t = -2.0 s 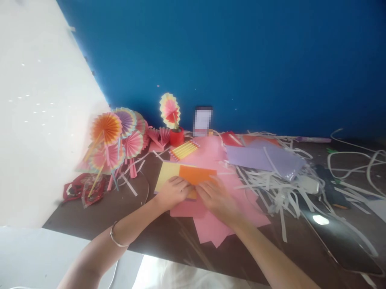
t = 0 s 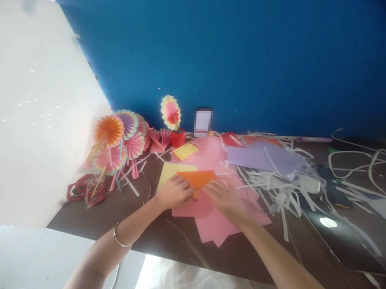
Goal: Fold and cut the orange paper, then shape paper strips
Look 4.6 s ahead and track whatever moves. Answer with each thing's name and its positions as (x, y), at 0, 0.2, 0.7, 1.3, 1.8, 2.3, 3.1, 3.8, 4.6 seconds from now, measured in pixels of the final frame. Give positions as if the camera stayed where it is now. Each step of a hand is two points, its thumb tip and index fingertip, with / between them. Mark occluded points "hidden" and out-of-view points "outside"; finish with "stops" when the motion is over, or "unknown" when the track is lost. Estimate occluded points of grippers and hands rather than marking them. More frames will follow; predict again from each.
left hand: (194, 195)/(187, 192) (189, 190)/(186, 191) (180, 179)/(180, 178) (188, 191)/(186, 191) (184, 185)/(177, 188) (184, 185)/(176, 186) (185, 195)/(194, 188) (185, 192)/(195, 189) (192, 196)/(195, 185)
right hand: (212, 191)/(202, 191) (217, 187)/(204, 187) (214, 188)/(205, 189) (206, 191)/(202, 195) (207, 186)/(210, 192) (205, 186)/(212, 192) (208, 194)/(195, 185) (229, 207)/(218, 202) (194, 202)/(199, 183)

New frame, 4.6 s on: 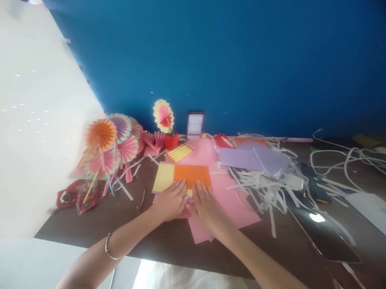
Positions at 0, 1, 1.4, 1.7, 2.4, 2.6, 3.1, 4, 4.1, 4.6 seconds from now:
left hand: (185, 197)/(188, 186) (178, 188)/(183, 184) (181, 186)/(181, 186) (183, 187)/(183, 185) (183, 189)/(185, 191) (181, 188)/(184, 189) (174, 180)/(177, 182) (184, 189)/(185, 191) (185, 190)/(183, 193) (184, 194)/(182, 195)
right hand: (187, 203)/(192, 184) (191, 197)/(195, 183) (199, 190)/(195, 188) (201, 189)/(192, 185) (196, 194)/(196, 199) (199, 193)/(201, 200) (207, 188)/(209, 197) (200, 191)/(193, 192) stops

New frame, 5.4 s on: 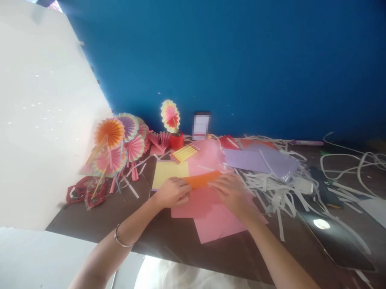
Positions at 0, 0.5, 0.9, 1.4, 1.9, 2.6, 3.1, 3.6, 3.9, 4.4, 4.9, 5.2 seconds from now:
orange paper sheet: (200, 181) (201, 180) (209, 175) (197, 175) (204, 172) (203, 173) (204, 173) (203, 171) (198, 166) (199, 169) (198, 170) (198, 167)
left hand: (185, 192)/(186, 194) (183, 192)/(184, 194) (182, 185)/(186, 180) (190, 189)/(194, 181) (190, 185)/(191, 175) (191, 190)/(193, 177) (192, 191)/(194, 179) (188, 185)/(190, 178) (185, 179)/(185, 173) (185, 181)/(185, 173) (185, 184)/(185, 168) (186, 184)/(184, 166)
right hand: (215, 184)/(209, 187) (214, 184)/(210, 187) (224, 180)/(219, 178) (208, 189)/(200, 187) (213, 191)/(201, 190) (208, 191)/(203, 193) (208, 190)/(204, 194) (209, 190)/(208, 196) (216, 180)/(219, 170) (216, 176)/(217, 172) (217, 178)/(219, 173) (221, 175)/(220, 173)

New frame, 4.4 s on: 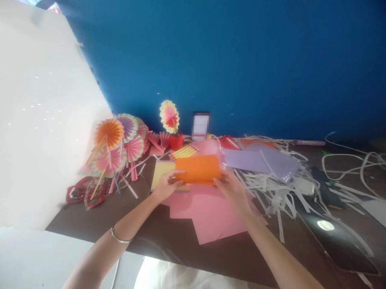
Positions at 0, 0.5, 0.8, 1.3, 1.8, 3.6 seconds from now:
orange paper sheet: (198, 169) (197, 170) (197, 167) (194, 174) (189, 181) (182, 172)
left hand: (184, 181)/(184, 173) (184, 184)/(184, 168) (185, 185)/(183, 167) (172, 173)/(174, 159) (179, 174)/(178, 175) (172, 168)/(172, 166)
right hand: (214, 177)/(216, 173) (216, 178)/(218, 174) (220, 176)/(220, 173) (220, 175)/(217, 173) (228, 173)/(224, 172) (223, 183)/(225, 180)

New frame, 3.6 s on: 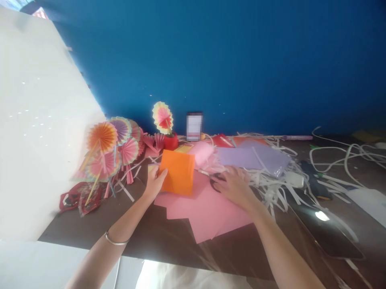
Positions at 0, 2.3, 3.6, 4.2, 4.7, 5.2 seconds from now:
black-handled scissors: (211, 176) (239, 165) (249, 166) (248, 165) (262, 162) (246, 164)
right hand: (218, 181)/(220, 178) (231, 166)/(232, 165) (255, 160)/(242, 169) (243, 163)/(234, 168) (251, 161)/(240, 154) (236, 164)/(230, 168)

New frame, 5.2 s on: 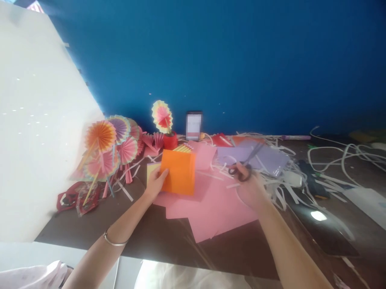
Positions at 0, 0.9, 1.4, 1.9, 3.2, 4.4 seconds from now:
orange paper sheet: (178, 172) (167, 162) (169, 163) stops
black-handled scissors: (246, 164) (198, 192) (197, 190) stops
left hand: (168, 169)/(169, 167) (158, 166)/(157, 164) unknown
right hand: (236, 163)/(230, 168) (197, 194)/(200, 208) (197, 192)/(196, 203) stops

